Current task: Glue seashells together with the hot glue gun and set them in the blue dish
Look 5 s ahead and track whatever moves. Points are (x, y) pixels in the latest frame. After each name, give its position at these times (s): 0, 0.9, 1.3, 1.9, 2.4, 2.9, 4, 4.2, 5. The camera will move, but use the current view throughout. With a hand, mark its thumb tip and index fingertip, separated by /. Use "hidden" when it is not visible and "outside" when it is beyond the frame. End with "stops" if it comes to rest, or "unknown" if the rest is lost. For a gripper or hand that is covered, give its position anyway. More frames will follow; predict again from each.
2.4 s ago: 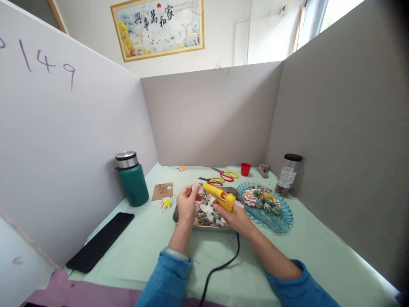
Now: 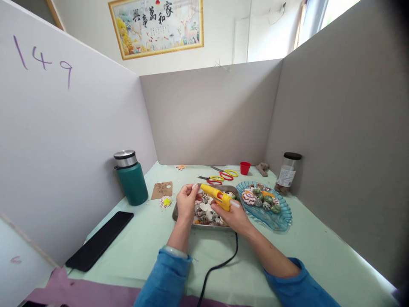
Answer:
yellow hot glue gun: (217, 196) (218, 195) (219, 192) (215, 209) stops
red-striped white seashell piece: (197, 188) (196, 188) (194, 187) (209, 192) (213, 198) (215, 201) (218, 199) (216, 199) (216, 196)
left hand: (199, 185)/(197, 188) (197, 185)/(194, 187) (194, 184)/(191, 187) (210, 190)/(207, 193) (213, 192)/(211, 195) (214, 195)/(214, 198) (217, 197)/(213, 197) (215, 195)/(210, 193) (211, 191)/(212, 188)
right hand: (212, 205)/(213, 205) (213, 203)/(213, 204) (213, 200)/(215, 201) (219, 194)/(218, 195) (220, 196)/(218, 201) (221, 195)/(220, 200) (224, 196)/(223, 203) (221, 196)/(221, 198) (221, 198)/(218, 199)

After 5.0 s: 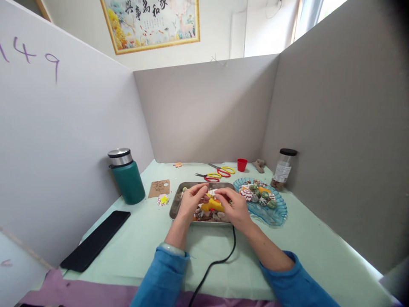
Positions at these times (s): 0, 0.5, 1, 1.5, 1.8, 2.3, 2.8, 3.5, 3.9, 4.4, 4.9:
left hand: (208, 188)/(209, 185) (209, 191)/(210, 193) (209, 190)/(209, 194) (209, 189)/(209, 194) (212, 192)/(211, 197) (210, 190)/(209, 196) (209, 190)/(207, 192) (209, 191)/(207, 192) (208, 190)/(206, 190) (208, 191)/(207, 190) (212, 193)/(211, 196)
right hand: (217, 195)/(215, 196) (216, 193)/(218, 197) (216, 193)/(217, 197) (216, 193)/(217, 199) (218, 191)/(217, 194) (221, 187)/(221, 194) (221, 188)/(222, 196) (221, 189)/(224, 198) (220, 191)/(220, 195) (221, 190)/(221, 195) (218, 194)/(217, 198)

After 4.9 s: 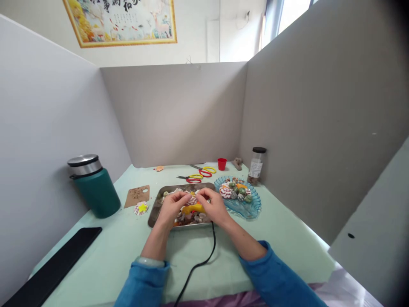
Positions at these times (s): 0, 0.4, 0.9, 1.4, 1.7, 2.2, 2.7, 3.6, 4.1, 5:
red-striped white seashell piece: (193, 199) (193, 199) (193, 199) (193, 198) (195, 197) (195, 198) (196, 198) (218, 189) (227, 186) hidden
left hand: (191, 196)/(191, 198) (191, 196)/(191, 196) (193, 196)/(192, 198) (194, 196)/(193, 197) (193, 195)/(192, 199) (193, 196)/(192, 198) (193, 196)/(193, 195) (189, 192)/(188, 197) (186, 196)/(187, 193) (107, 177)/(72, 180)
right hand: (198, 195)/(197, 200) (197, 196)/(196, 200) (197, 196)/(196, 200) (197, 196)/(197, 201) (201, 192)/(201, 197) (199, 193)/(199, 199) (200, 193)/(201, 198) (233, 187)/(232, 191) (231, 186)/(229, 187) (203, 182)/(198, 180)

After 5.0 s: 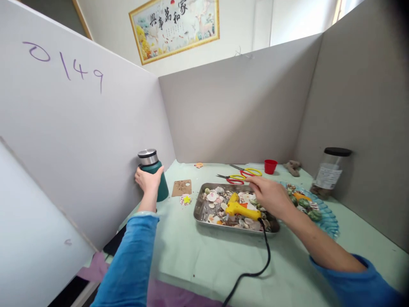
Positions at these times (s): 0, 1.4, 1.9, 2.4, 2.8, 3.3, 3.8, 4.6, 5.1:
teal water bottle: (154, 179) (197, 225) hidden hidden hidden hidden hidden (201, 237) (166, 187)
steel bottle lid: (147, 153) (253, 166) hidden hidden hidden hidden hidden (272, 185) (180, 152)
left hand: (162, 167)/(140, 166) (179, 219)/(170, 193) unknown
right hand: (252, 183)/(245, 181) (250, 145)/(234, 154) (269, 162)/(253, 162) (277, 169)/(260, 167) (282, 169)/(262, 165) (283, 175)/(266, 166) (280, 178)/(264, 168) (273, 176)/(251, 167) (127, 252)/(158, 222)

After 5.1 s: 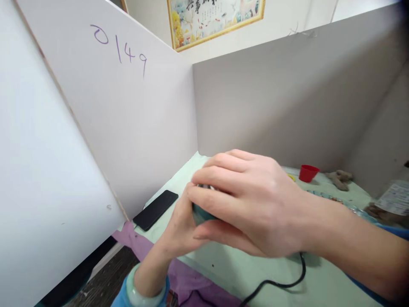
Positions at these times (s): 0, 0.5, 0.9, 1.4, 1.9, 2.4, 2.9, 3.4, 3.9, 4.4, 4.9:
yellow hot glue gun: (272, 211) (272, 211) (272, 211) (267, 208) (305, 188) (329, 186) (335, 188) (301, 185) (315, 186) stops
teal water bottle: (202, 177) (185, 160) (178, 168) (183, 166) stops
steel bottle lid: (223, 141) (184, 128) (175, 142) (180, 140) stops
right hand: (192, 232)/(205, 208) (230, 147)/(216, 118) (275, 183)/(271, 186) (269, 215)/(271, 212) (291, 195)/(285, 189) (308, 192)/(300, 186) (312, 190)/(304, 185) (283, 196)/(282, 188) (292, 195)/(292, 187) (293, 197)/(291, 188) (288, 195)/(288, 186)

